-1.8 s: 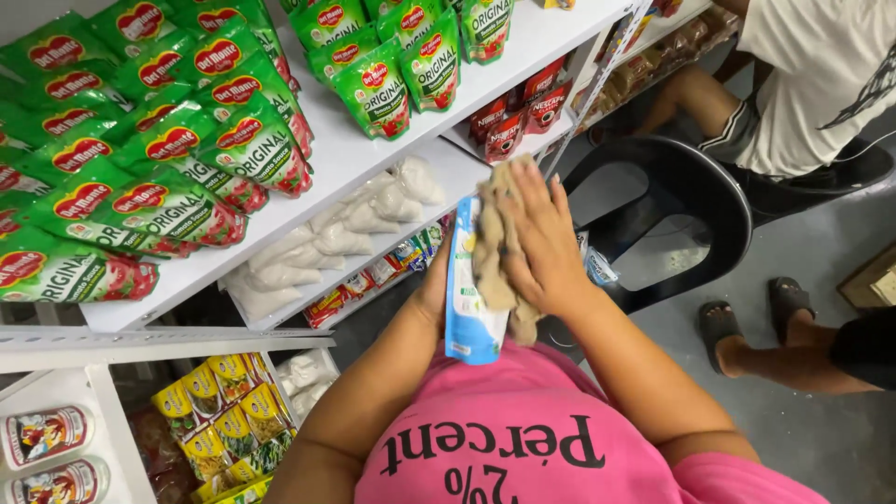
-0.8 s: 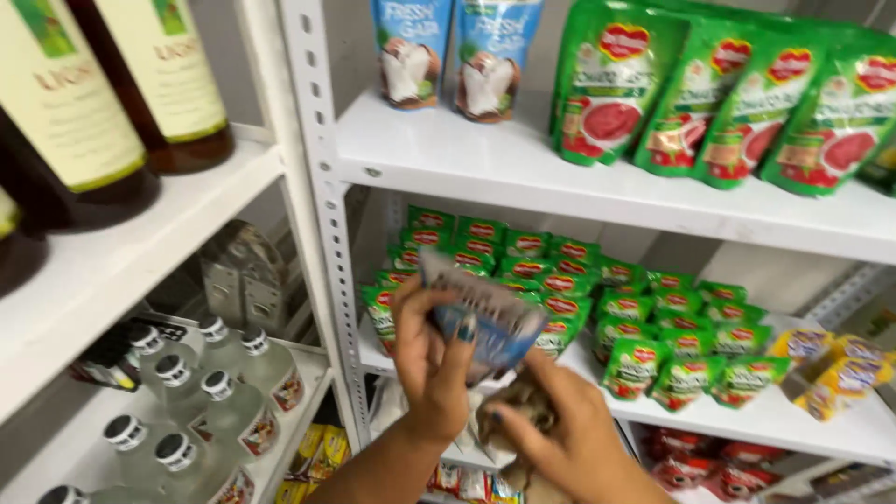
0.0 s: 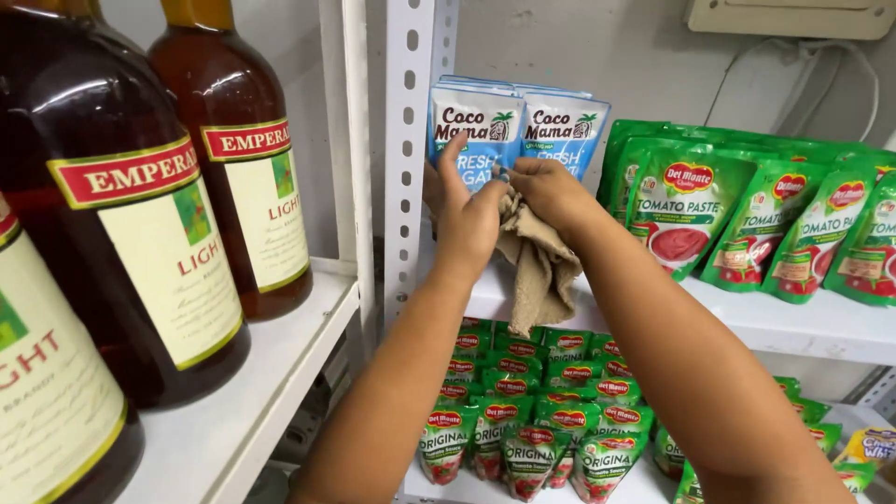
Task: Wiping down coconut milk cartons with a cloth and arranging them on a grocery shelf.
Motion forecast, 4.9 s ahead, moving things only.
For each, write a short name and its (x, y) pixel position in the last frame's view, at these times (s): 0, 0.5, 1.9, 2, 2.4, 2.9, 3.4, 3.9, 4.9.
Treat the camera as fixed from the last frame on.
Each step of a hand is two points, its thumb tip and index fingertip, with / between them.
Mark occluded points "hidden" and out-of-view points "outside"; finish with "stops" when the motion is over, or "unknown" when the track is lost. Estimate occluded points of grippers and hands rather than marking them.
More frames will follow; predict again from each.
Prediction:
beige cloth: (535, 266) (522, 264) outside outside outside outside outside outside outside
left hand: (501, 179)/(464, 125) (491, 193)/(454, 143) outside outside outside outside outside outside outside
right hand: (496, 176)/(494, 190) (502, 164)/(495, 175) outside outside outside outside outside outside outside

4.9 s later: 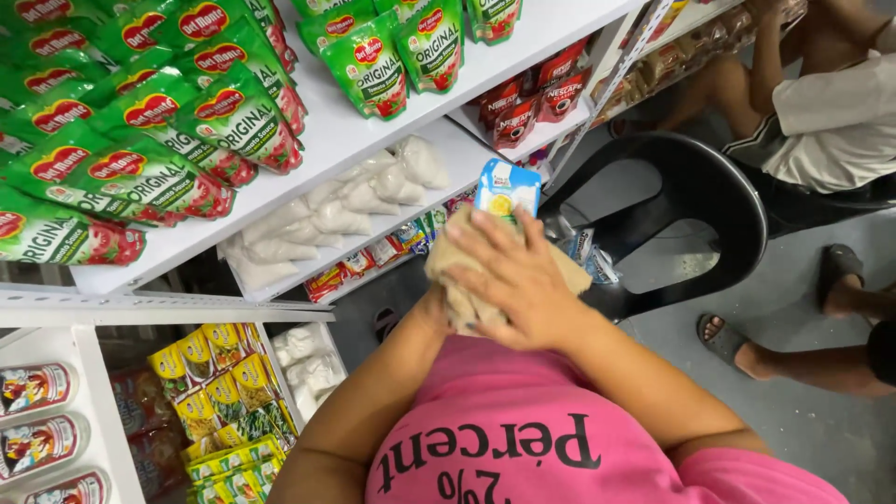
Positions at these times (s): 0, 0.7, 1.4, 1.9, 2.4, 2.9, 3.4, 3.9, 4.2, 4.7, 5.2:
beige cloth: (483, 273) (505, 247) (480, 214) outside outside outside outside (536, 312) (647, 286) (620, 280) (652, 275)
blue Coco Mama coconut milk pouch: (500, 224) (481, 262) (323, 313) hidden hidden hidden hidden hidden hidden hidden hidden
blue Coco Mama coconut milk pouch: hidden hidden hidden hidden hidden hidden hidden (608, 268) (608, 268) (613, 265) (636, 269)
left hand: (481, 222)/(497, 220) (440, 217)/(503, 227) (350, 300)/(322, 204) unknown
right hand: (476, 318)/(447, 263) (507, 257)/(503, 203) (499, 223)/(473, 224) outside outside outside unknown

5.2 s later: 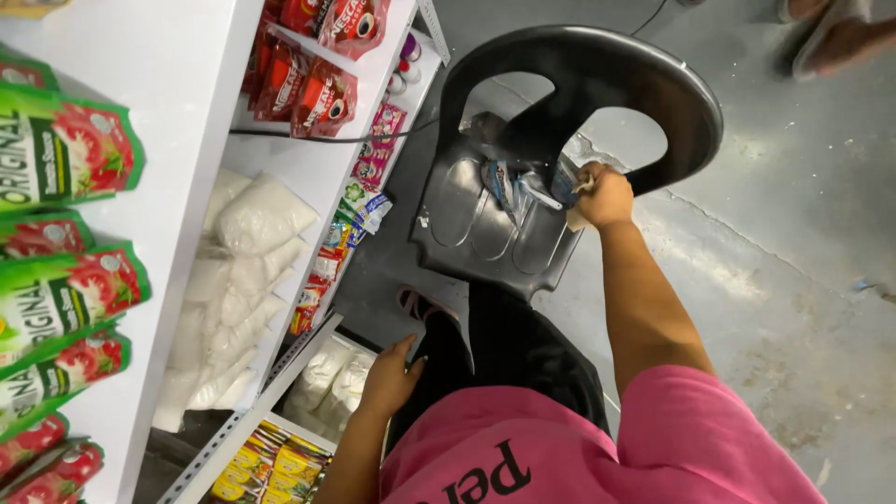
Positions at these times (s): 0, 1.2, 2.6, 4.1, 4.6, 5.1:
beige cloth: (581, 199) outside outside outside outside hidden
blue Coco Mama coconut milk pouch: (566, 182) (246, 494) outside hidden hidden outside
left hand: (421, 369)/(415, 340) outside outside unknown
right hand: (589, 199)/(580, 182) outside outside outside outside outside

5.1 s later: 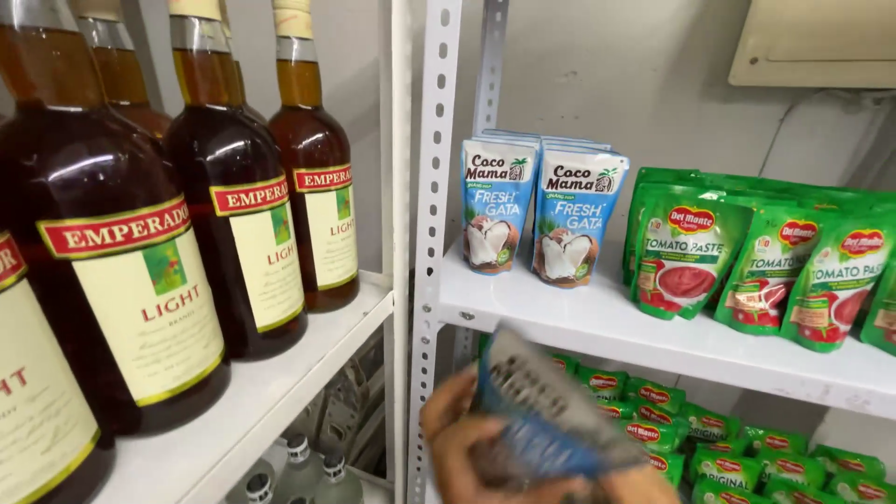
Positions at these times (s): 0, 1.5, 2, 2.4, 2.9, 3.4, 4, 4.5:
beige cloth: hidden (591, 351) outside outside outside outside outside outside
blue Coco Mama coconut milk pouch: (546, 420) (504, 228) stops
left hand: (583, 475)/(503, 423) (518, 305)/(514, 245) outside outside outside outside outside outside
right hand: outside/(575, 463) (596, 315)/(617, 278) outside outside outside outside outside outside

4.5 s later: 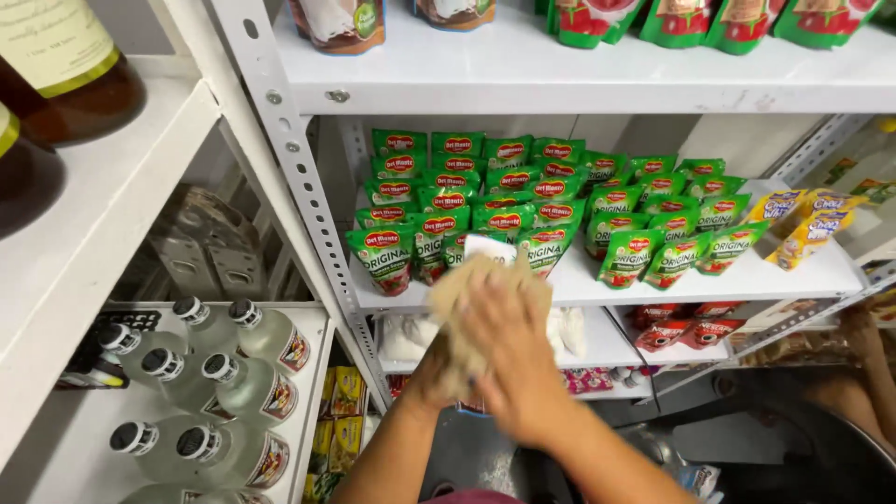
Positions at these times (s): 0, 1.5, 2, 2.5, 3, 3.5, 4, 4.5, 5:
beige cloth: (473, 315) (579, 295) (562, 158) (562, 93) (621, 78) (615, 70) (649, 274) outside outside
blue Coco Mama coconut milk pouch: (483, 315) (554, 254) outside outside outside outside hidden hidden hidden
blue Coco Mama coconut milk pouch: hidden hidden hidden hidden hidden hidden hidden (733, 484) outside
left hand: (468, 325)/(506, 310) (552, 323)/(529, 238) (552, 23)/outside (479, 70)/(479, 6) (458, 72)/(440, 49) (450, 54)/(438, 24) (620, 287)/(617, 256) (561, 464)/(560, 452) outside/(576, 498)
right hand: (469, 370)/(459, 306) (574, 332)/(544, 304) (525, 66)/(547, 32) (495, 20)/outside (491, 49)/(503, 43) (496, 30)/(510, 26) (656, 229)/(666, 230) outside outside

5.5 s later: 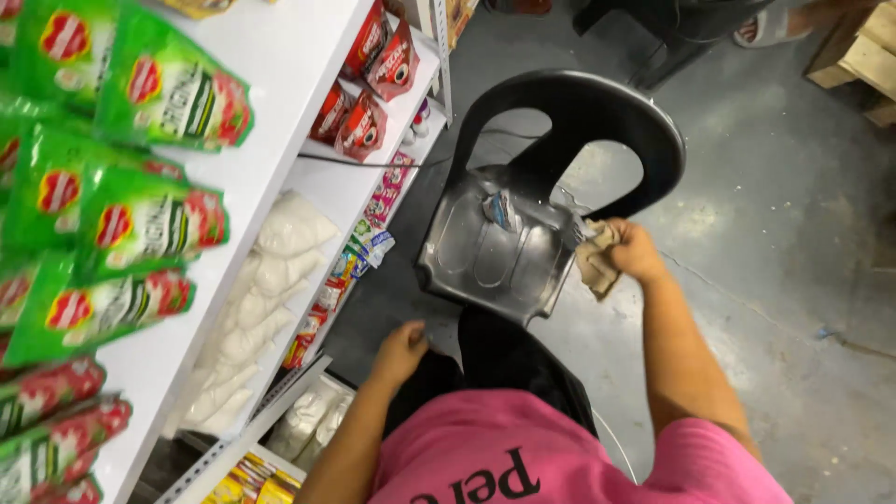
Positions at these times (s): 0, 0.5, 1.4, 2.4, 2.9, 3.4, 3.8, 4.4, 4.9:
beige cloth: (598, 258) (444, 341) outside outside outside hidden hidden outside outside
blue Coco Mama coconut milk pouch: (581, 235) (374, 422) outside outside outside hidden hidden hidden hidden
left hand: (428, 343)/(422, 327) (338, 408)/(414, 382) outside outside outside unknown
right hand: (604, 249)/(598, 238) (441, 318)/(446, 268) outside outside outside unknown

